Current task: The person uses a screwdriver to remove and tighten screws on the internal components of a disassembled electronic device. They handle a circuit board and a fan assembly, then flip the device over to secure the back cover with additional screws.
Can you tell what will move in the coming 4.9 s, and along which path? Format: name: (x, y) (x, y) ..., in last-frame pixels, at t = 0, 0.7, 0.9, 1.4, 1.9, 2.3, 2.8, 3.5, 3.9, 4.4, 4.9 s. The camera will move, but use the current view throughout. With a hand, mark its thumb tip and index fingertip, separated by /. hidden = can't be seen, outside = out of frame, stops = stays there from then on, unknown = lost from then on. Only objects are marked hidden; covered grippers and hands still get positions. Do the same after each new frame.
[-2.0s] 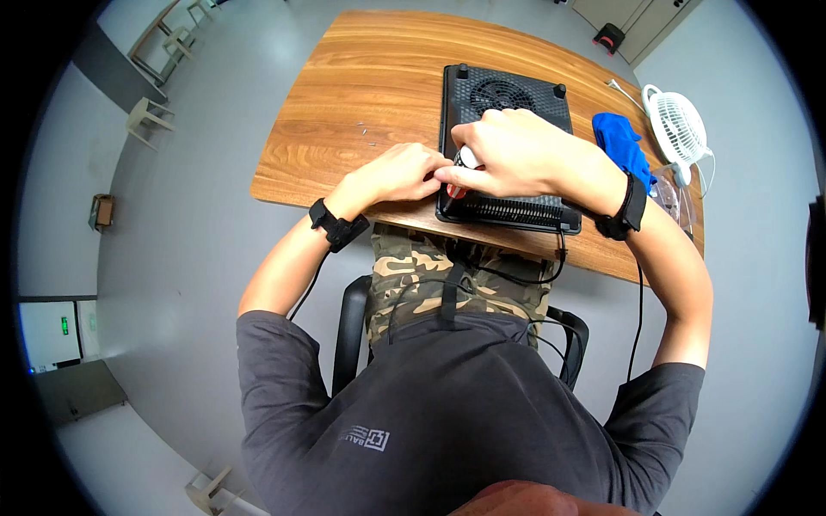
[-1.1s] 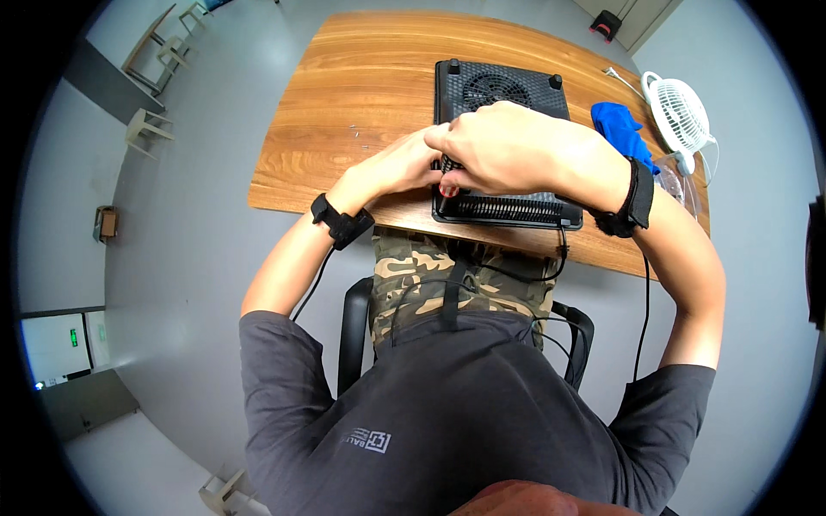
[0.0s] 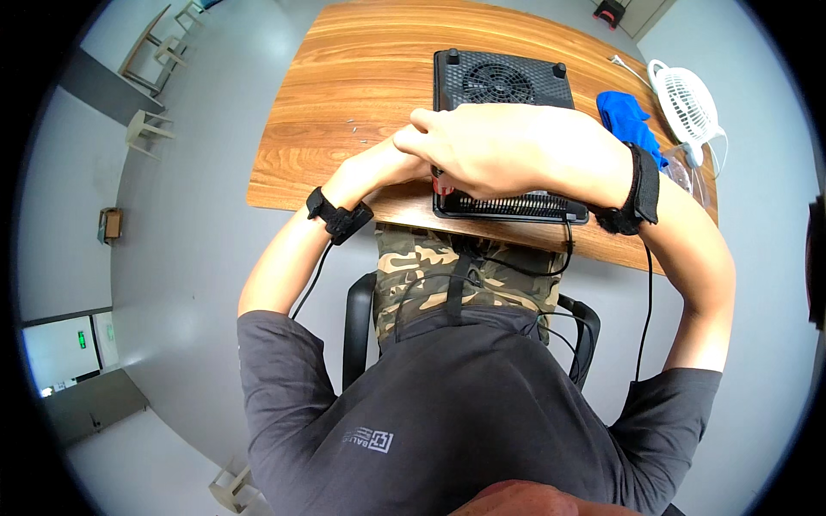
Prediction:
red, white and black screwdriver: (441, 183) hidden hidden hidden hidden (440, 192) (443, 190) (447, 187) (446, 191) (445, 196) (444, 201)
left hand: (454, 171)/(452, 158) (452, 154)/(456, 143) (450, 152)/(454, 144) (456, 166)/(455, 143) (456, 171)/(454, 139) (458, 165)/(457, 138) (457, 158)/(451, 145) (454, 171)/(449, 145) (453, 163)/(448, 144) stops
right hand: (437, 169)/(417, 139) (418, 181)/(425, 166) (415, 171)/(438, 165) (424, 182)/(437, 163) (430, 173)/(441, 171) (430, 172)/(442, 163) (434, 182)/(446, 155) (440, 175)/(439, 145) (411, 196)/(443, 175) (435, 188)/(437, 161) (457, 183)/(453, 178)

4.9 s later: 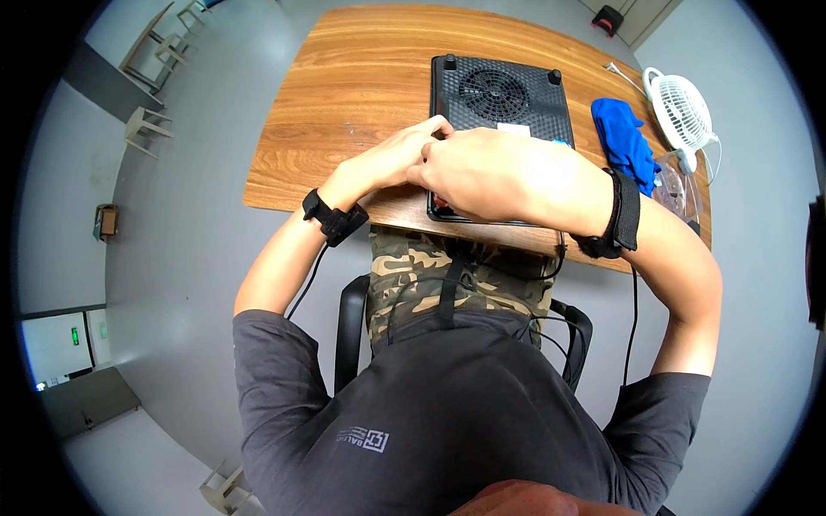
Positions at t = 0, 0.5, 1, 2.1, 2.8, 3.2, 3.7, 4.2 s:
red, white and black screwdriver: (439, 203) hidden hidden (450, 154) (536, 131) (543, 132) (560, 130) (554, 131)
small silver screw: hidden hidden hidden hidden (485, 152) (497, 153) (508, 150) (507, 150)
left hand: (447, 165)/(450, 144) (424, 152)/(437, 136) (357, 142)/(361, 129) (398, 136)/(397, 130) (474, 158)/(472, 147) (483, 158)/(486, 147) (491, 153)/(499, 141) (491, 154)/(499, 143)
right hand: (452, 185)/(448, 181) (454, 193)/(453, 190) (450, 193)/(453, 188) (475, 155)/(486, 140) (551, 142)/(554, 123) (555, 144)/(559, 124) (571, 145)/(576, 126) (566, 141)/(571, 123)

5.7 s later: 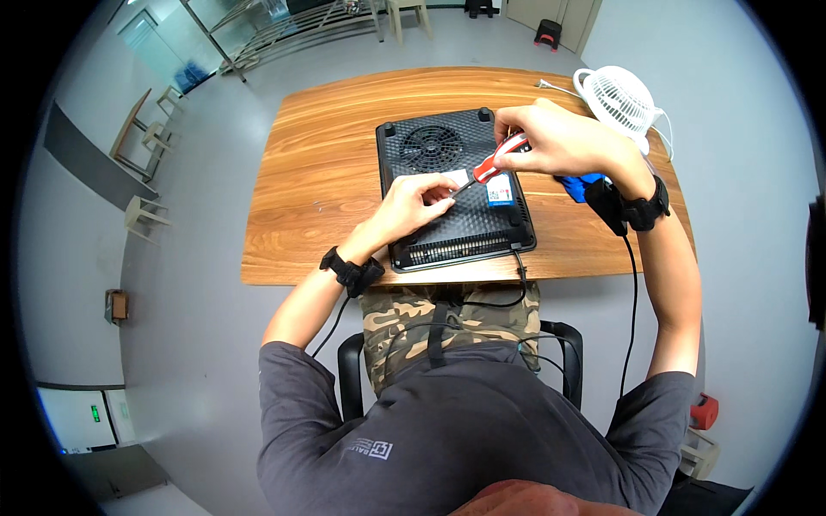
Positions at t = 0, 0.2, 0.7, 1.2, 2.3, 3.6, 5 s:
red, white and black screwdriver: (494, 163) (510, 164) (545, 171) (579, 190) (570, 215) hidden (548, 214)
small silver screw: (452, 196) (466, 201) (488, 202) (527, 215) hidden hidden hidden
left hand: (451, 202)/(456, 187) (465, 207)/(471, 189) (489, 207)/(501, 179) (522, 220)/(542, 197) (508, 245)/(528, 217) stops
right hand: (500, 163)/(513, 146) (517, 165)/(522, 141) (556, 159)/(565, 152) (588, 182)/(596, 174) (571, 216)/(586, 199) (527, 202)/(548, 190) (552, 211)/(551, 191)

